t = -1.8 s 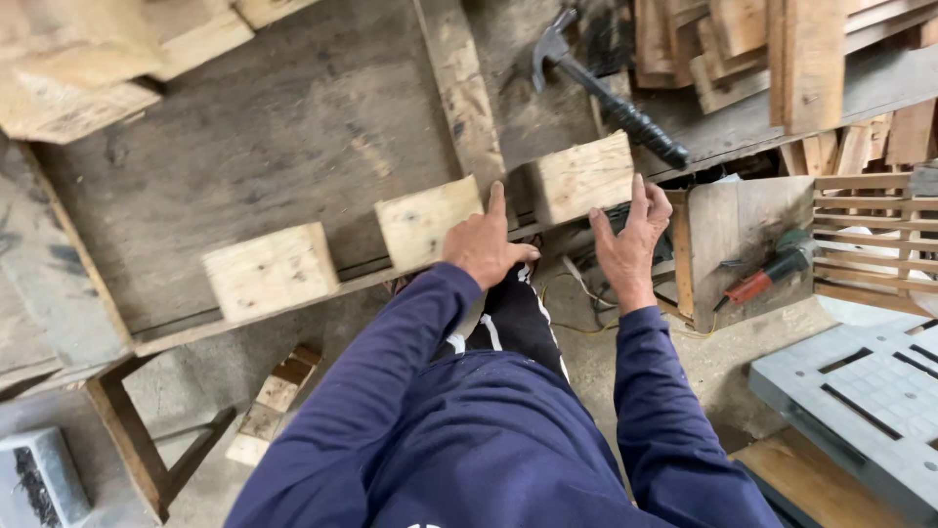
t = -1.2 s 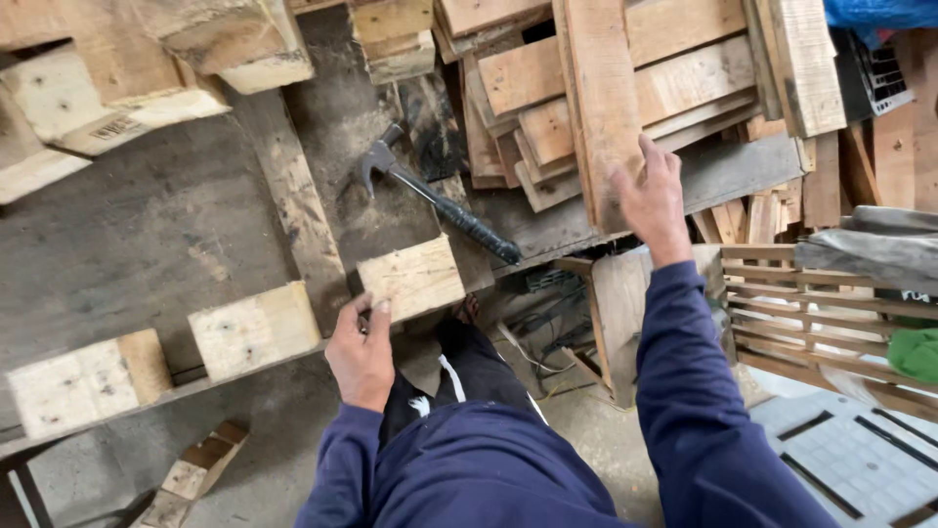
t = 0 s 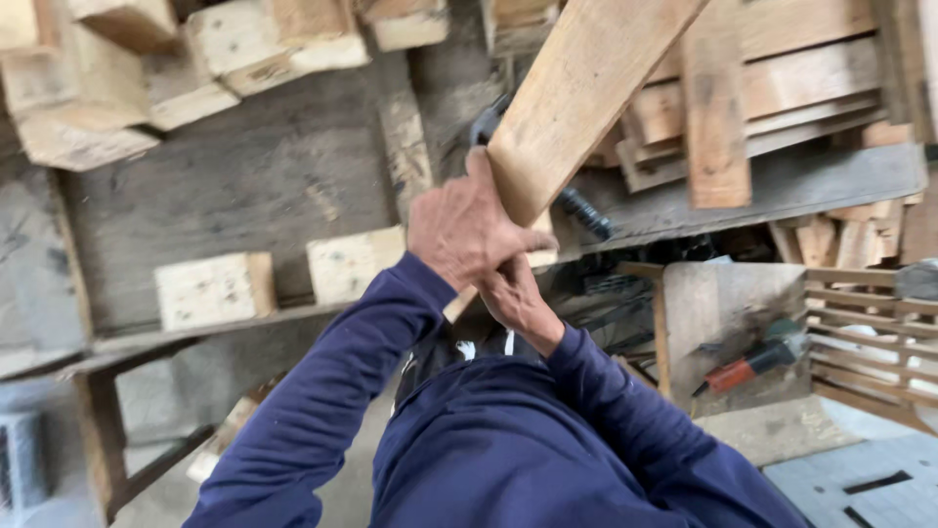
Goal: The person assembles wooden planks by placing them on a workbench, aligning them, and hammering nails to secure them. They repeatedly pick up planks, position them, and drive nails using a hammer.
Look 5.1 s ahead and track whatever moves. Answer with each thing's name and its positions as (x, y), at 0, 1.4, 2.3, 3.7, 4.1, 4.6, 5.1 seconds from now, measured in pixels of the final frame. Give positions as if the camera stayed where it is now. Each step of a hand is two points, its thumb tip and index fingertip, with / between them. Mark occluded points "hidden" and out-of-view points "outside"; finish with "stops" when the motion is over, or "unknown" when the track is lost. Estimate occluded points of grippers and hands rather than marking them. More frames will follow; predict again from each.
long wooden plank: (586, 95) (385, 275) (395, 268) (389, 290) stops
pale wooden block: (539, 242) (539, 242) (543, 216) (525, 180) stops
handful of dark nails: hidden hidden hidden (514, 278) (510, 276) (537, 338) (501, 331)
left hand: (549, 240)/(476, 177) (510, 279)/(490, 212) (520, 281)/(491, 213) (485, 249)/(492, 238) (492, 239)/(513, 248) (544, 298)/(544, 314) (499, 311)/(505, 294)
right hand: (472, 269)/(481, 243) (549, 273)/(558, 216) (548, 275)/(552, 194) (534, 283)/(534, 270) (554, 298)/(553, 289) (549, 307)/(547, 300) (547, 296)/(540, 287)

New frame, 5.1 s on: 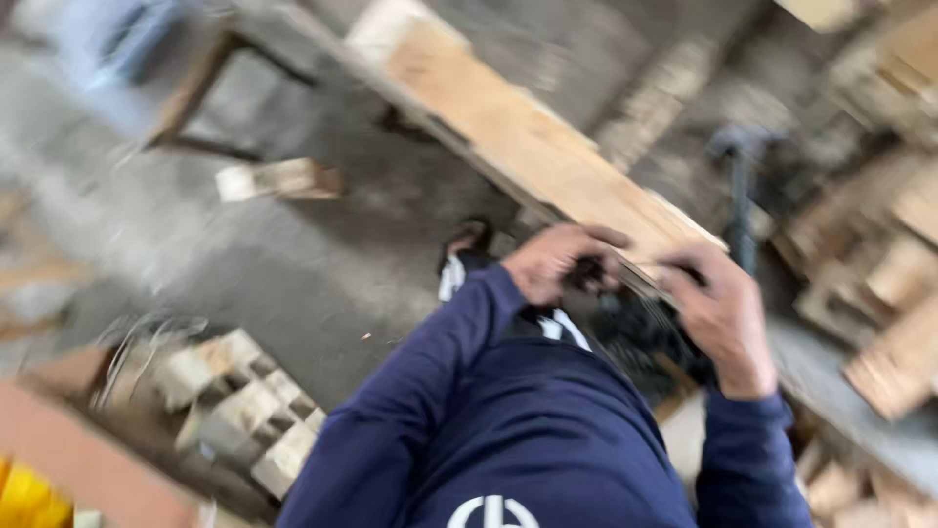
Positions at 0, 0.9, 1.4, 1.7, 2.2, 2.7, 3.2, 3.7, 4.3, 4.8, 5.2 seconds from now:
long wooden plank: (550, 154) (550, 154) (550, 154) (550, 154) (550, 154) (570, 107) (565, 109) (565, 115) (546, 117) stops
claw hammer with black grip: (743, 205) (811, 162) (669, 351) (689, 359) (767, 403) outside outside (696, 333) (648, 300) (665, 276) (812, 416)
handful of dark nails: (586, 271) (716, 191) (708, 206) (702, 212) (692, 200) (686, 162) hidden hidden (644, 149) (652, 164) (623, 127)
left hand: (604, 254)/(621, 247) (732, 214)/(726, 208) (722, 227)/(729, 218) (714, 233)/(723, 225) (710, 206)/(728, 201) (710, 162)/(715, 164) (712, 163)/(723, 157) (720, 152)/(729, 152) (669, 165)/(667, 158) (664, 184)/(672, 172) (642, 128)/(654, 119)
right hand: (665, 276)/(666, 264) (779, 223)/(806, 218) (620, 359)/(612, 366) (632, 371)/(626, 365) (684, 363)/(668, 359) (758, 450)/(735, 427) (768, 437)/(742, 411) (658, 339)/(641, 344) (617, 312)/(606, 322) (620, 297)/(612, 307) (698, 338)/(682, 313)

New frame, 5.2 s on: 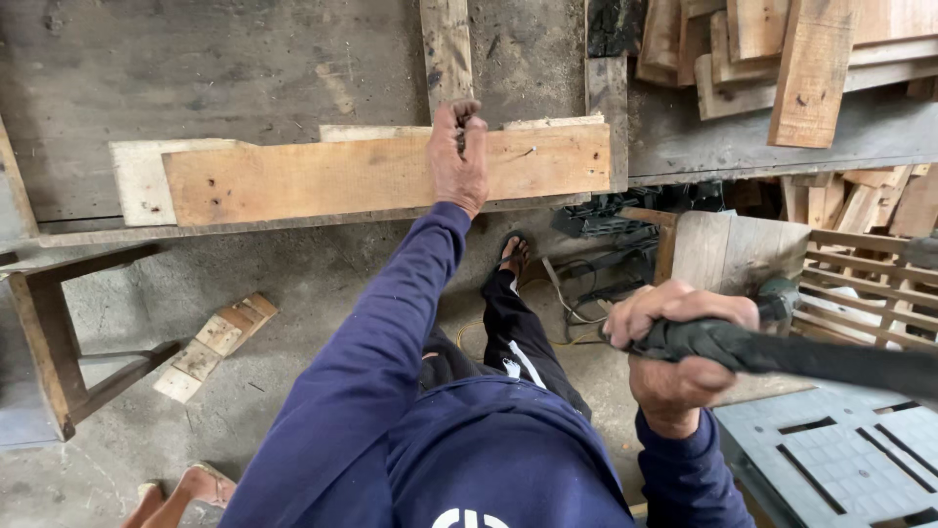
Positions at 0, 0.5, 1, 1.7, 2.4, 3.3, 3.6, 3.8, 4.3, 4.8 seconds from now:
long wooden plank: (387, 176) (383, 175) (386, 173) (393, 203) (360, 201) (340, 164) (348, 157) (362, 169) (342, 186) (354, 180)
claw hammer with black grip: (813, 359) (858, 383) (865, 338) (647, 140) (630, 68) stops
pale wooden block: (375, 132) (375, 132) (375, 132) (375, 132) (375, 132) (356, 103) (295, 61) stops
pale wooden block: (147, 179) (147, 179) (147, 179) (147, 179) (147, 179) (147, 179) (147, 179) (191, 238) (268, 245) (257, 173)
handful of dark nails: (460, 135) (451, 127) (457, 126) (459, 159) hidden hidden hidden hidden hidden hidden
left hand: (477, 124)/(480, 108) (456, 123)/(462, 114) (460, 117)/(466, 111) (472, 147)/(469, 139) (84, 249)/(53, 240) (94, 230)/(27, 117) (116, 220)/(47, 105) (138, 236)/(84, 133) (94, 208)/(82, 180) (114, 220)/(120, 229)
right hand: (676, 352)/(641, 313) (784, 388)/(752, 309) (740, 312)/(688, 286) (638, 192)/(650, 195) (342, 323)/(331, 292) (383, 181)/(365, 167) (241, 221)/(248, 177) (216, 271)/(218, 186) (320, 244)/(291, 223) (324, 234)/(288, 233)

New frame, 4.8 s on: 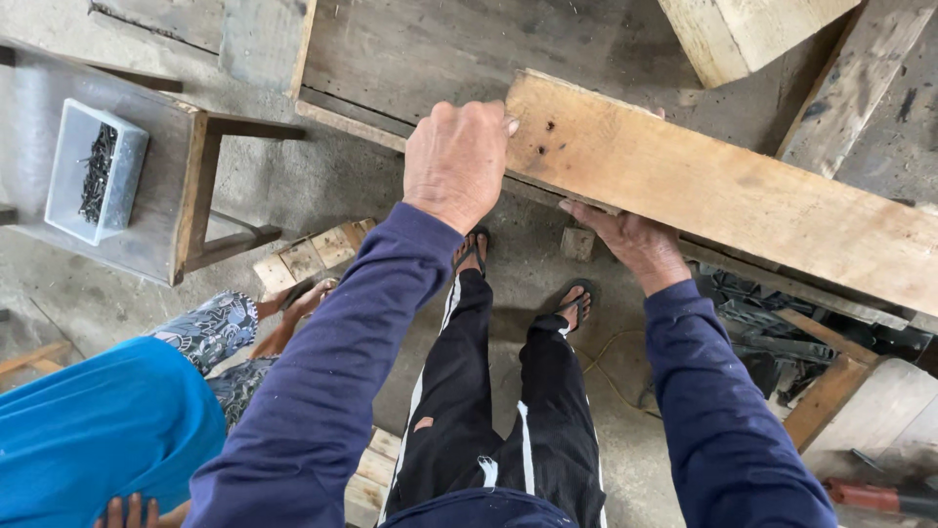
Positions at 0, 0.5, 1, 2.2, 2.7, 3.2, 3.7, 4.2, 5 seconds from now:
long wooden plank: (736, 195) (730, 197) (732, 206) (723, 192) (730, 194) (774, 203) stops
claw hammer with black grip: outside outside outside outside outside outside outside outside (729, 292)
pale wooden block: (589, 125) (587, 99) (590, 108) (591, 96) (592, 103) (603, 99) (637, 87) stops
handful of dark nails: hidden hidden hidden hidden hidden hidden (786, 299) (937, 266) (629, 134)
left hand: (512, 120)/(496, 130) (516, 125)/(499, 127) (536, 179)/(522, 61) (516, 138)/(500, 107) (519, 144)/(508, 102) (529, 125)/(507, 97) (793, 261)/(831, 252) outside (668, 146)/(665, 140)
right hand: (587, 213)/(568, 197) (575, 208)/(570, 194) (573, 213)/(580, 177) (575, 204)/(586, 166) (578, 210)/(579, 176) (586, 221)/(576, 186) outside outside (703, 378)/(703, 359)

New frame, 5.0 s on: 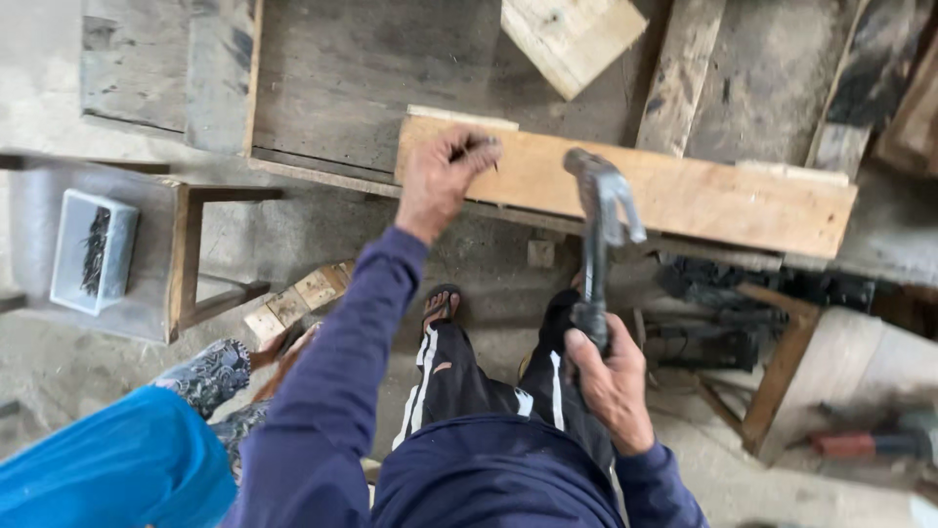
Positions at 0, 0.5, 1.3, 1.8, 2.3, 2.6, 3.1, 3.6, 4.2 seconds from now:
claw hammer with black grip: (594, 264) (527, 267) (587, 304) (640, 479) (615, 452) (503, 267) (536, 253) (540, 247) (507, 241)
handful of dark nails: (466, 150) (471, 162) (449, 117) (431, 104) (428, 103) (421, 109) (428, 141) (395, 207) (389, 136)
left hand: (495, 154)/(496, 150) (489, 168)/(493, 157) (461, 119)/(460, 98) (443, 101)/(434, 91) (440, 95)/(433, 92) (431, 91)/(427, 86) (406, 115)/(417, 105) (363, 189)/(377, 181) (402, 125)/(390, 110)
right hand: (574, 336)/(578, 321) (521, 320)/(526, 330) (530, 382)/(527, 347) (630, 468)/(609, 417) (654, 490)/(627, 410) (513, 310)/(513, 324) (535, 300)/(533, 315) (548, 299)/(550, 312) (516, 292)/(529, 299)

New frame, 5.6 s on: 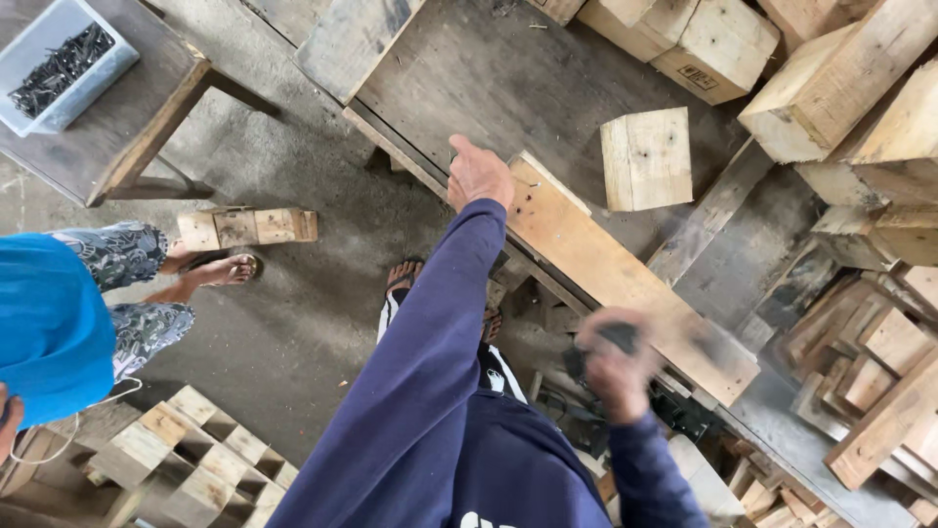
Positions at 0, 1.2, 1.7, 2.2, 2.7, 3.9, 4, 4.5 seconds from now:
claw hammer with black grip: (645, 342) (575, 252) (570, 262) (732, 314) (756, 299) (757, 291) stops
left hand: (478, 147)/(464, 149) (479, 149)/(464, 152) (484, 151)/(471, 155) (459, 174)/(466, 174) (449, 356)/(456, 351) (365, 342)/(378, 349) (385, 341)/(400, 339) (548, 309)/(549, 295)
right hand: (615, 357)/(606, 318) (571, 290)/(566, 308) (564, 301)/(558, 319) (695, 355)/(694, 365) (756, 338)/(784, 325) (383, 420)/(386, 405) (391, 414)/(393, 399) (565, 381)/(562, 370)

